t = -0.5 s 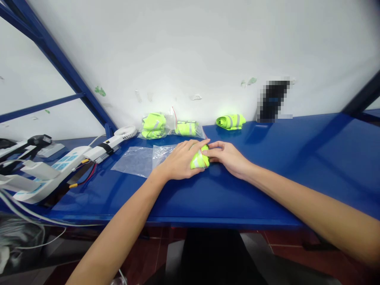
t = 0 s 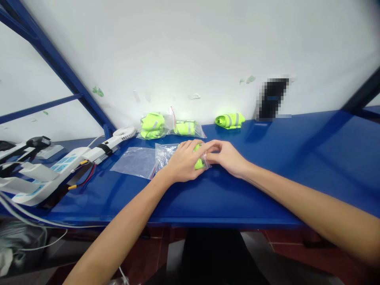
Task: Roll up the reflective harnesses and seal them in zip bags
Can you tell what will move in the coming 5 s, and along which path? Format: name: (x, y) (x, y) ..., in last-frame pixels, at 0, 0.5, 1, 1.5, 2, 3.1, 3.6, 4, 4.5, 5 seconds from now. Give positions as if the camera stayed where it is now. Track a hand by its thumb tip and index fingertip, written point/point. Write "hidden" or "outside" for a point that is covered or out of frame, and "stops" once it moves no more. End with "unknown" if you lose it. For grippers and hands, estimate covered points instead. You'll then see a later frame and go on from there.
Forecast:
neon yellow reflective harness: (197, 158) (170, 156) (186, 172) (195, 177) (197, 178) (204, 179) (211, 183) stops
clear zip bag: (170, 157) (171, 157) (189, 172) (195, 179) (197, 179) (203, 181) (211, 183) stops
left hand: (208, 166)/(214, 143) (202, 160)/(218, 145) (190, 140)/(189, 125) (197, 154)/(199, 154) (195, 156)/(197, 155) (201, 154)/(197, 145) (197, 148)/(196, 147) (196, 148)/(196, 151) (198, 149)/(198, 152) (198, 149)/(197, 154)

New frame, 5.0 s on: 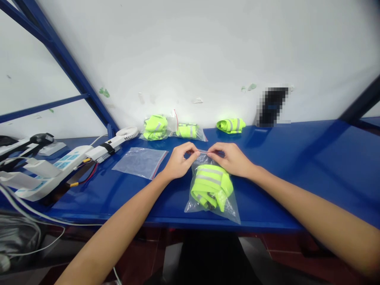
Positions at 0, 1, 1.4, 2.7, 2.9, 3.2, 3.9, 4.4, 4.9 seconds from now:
left hand: (200, 152)/(198, 157) (203, 156)/(205, 156) (202, 155)/(203, 156) (198, 155)/(195, 158) (197, 155)/(195, 158) (194, 154)/(192, 158) (201, 159)/(201, 161) (204, 160)/(205, 160) (196, 157)/(202, 155)
right hand: (209, 154)/(207, 156) (208, 157)/(205, 158) (208, 157)/(205, 157) (212, 157)/(213, 158) (214, 157)/(216, 158) (216, 156)/(224, 158) (207, 158)/(210, 161) (207, 158)/(206, 160) (212, 154)/(209, 156)

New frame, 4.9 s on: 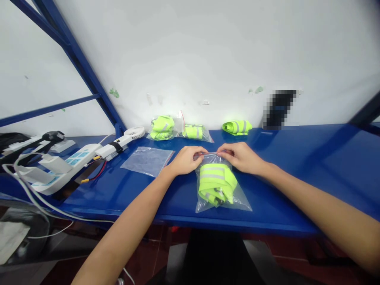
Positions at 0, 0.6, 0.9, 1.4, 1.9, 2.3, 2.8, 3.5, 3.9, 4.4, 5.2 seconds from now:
neon yellow reflective harness: (217, 184) (209, 161) (193, 106) (191, 120) stops
clear zip bag: (219, 183) (209, 157) (195, 110) (193, 121) stops
neon yellow reflective harness: (237, 127) (237, 127) (237, 127) (237, 127) (225, 141) (215, 153) (216, 161) (217, 167) (213, 163) (212, 168) (223, 175)
clear zip bag: (148, 161) (148, 161) (148, 161) (149, 168) (157, 164) stops
left hand: (203, 157)/(209, 155) (180, 135)/(183, 130) (166, 137)/(173, 134) (174, 145)/(181, 147) (194, 147)/(199, 144) (204, 160)/(212, 146) (209, 165)/(213, 142) (209, 163)/(213, 148) (205, 152)/(203, 145) (206, 154)/(204, 149) (206, 156)/(206, 131)
right hand: (219, 154)/(215, 156) (216, 134)/(214, 139) (204, 119)/(206, 114) (233, 114)/(233, 110) (233, 139)/(226, 135) (221, 163)/(214, 147) (221, 148)/(218, 148) (223, 142)/(220, 155) (230, 148)/(226, 126) (221, 165)/(211, 142) (222, 150)/(223, 148)

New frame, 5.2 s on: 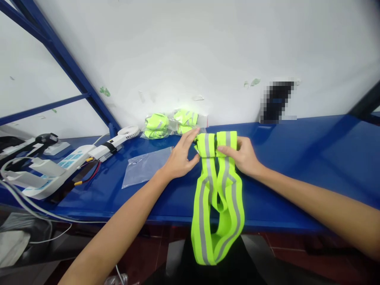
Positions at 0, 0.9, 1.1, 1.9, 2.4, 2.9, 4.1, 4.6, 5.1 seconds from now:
neon yellow reflective harness: (217, 174) (213, 190) (216, 194) (210, 191) (209, 192) (208, 193) (209, 193) (211, 196) (210, 196)
left hand: (200, 155)/(199, 129) (197, 142)/(191, 161) (193, 142)/(200, 141) (191, 137)/(192, 135) (197, 143)/(197, 136) (200, 148)/(198, 138) (202, 149)/(202, 144) stops
right hand: (215, 148)/(217, 146) (215, 155)/(207, 143) (213, 146)/(212, 147) (199, 150)/(198, 147) (203, 143)/(200, 143) (205, 147)/(202, 149) (203, 150)/(197, 148) (200, 151)/(195, 144) (200, 152)/(196, 140)

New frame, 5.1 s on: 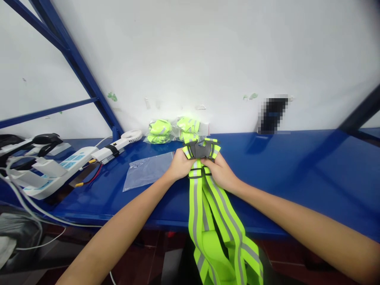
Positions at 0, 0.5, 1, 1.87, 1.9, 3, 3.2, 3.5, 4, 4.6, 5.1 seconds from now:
neon yellow reflective harness: (211, 202) (211, 201) (210, 199) (211, 199) (211, 199) (211, 202) (211, 202) (213, 202) (209, 193) (207, 193) (205, 194)
left hand: (204, 158)/(204, 152) (200, 155)/(204, 147) (198, 150)/(197, 139) (200, 151)/(195, 146) (200, 151)/(194, 146) (193, 152)/(193, 149) (194, 153)/(193, 149) (197, 153)/(193, 147) (199, 152)/(194, 139) (200, 155)/(195, 144) (202, 154)/(196, 142)
right hand: (202, 158)/(199, 147) (205, 150)/(198, 147) (206, 151)/(204, 146) (201, 157)/(204, 146) (200, 156)/(203, 146) (212, 146)/(203, 146) (210, 147)/(203, 145) (208, 146)/(204, 144) (205, 150)/(205, 142) (207, 154)/(204, 142) (206, 153)/(204, 142)

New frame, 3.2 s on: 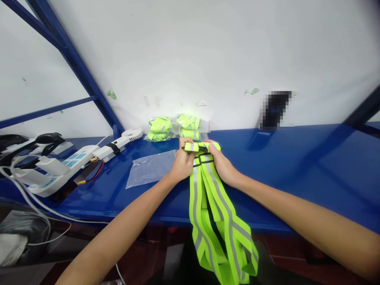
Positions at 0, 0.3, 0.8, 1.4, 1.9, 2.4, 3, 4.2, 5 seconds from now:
neon yellow reflective harness: (211, 198) (213, 198) (209, 190) (207, 190) (205, 190) (206, 187) (205, 188) (202, 176) (202, 177)
left hand: (194, 150)/(193, 146) (197, 150)/(193, 144) (199, 149)/(193, 136) (200, 151)/(195, 141) (201, 151)/(196, 139) (199, 150)/(193, 142) (202, 153)/(195, 144) (200, 150)/(194, 140) (201, 149)/(193, 137)
right hand: (210, 143)/(203, 142) (208, 143)/(204, 141) (205, 147)/(205, 139) (207, 150)/(204, 139) (206, 150)/(204, 139) (206, 156)/(204, 140) (203, 156)/(204, 136) (206, 150)/(209, 139) (202, 158)/(200, 149)

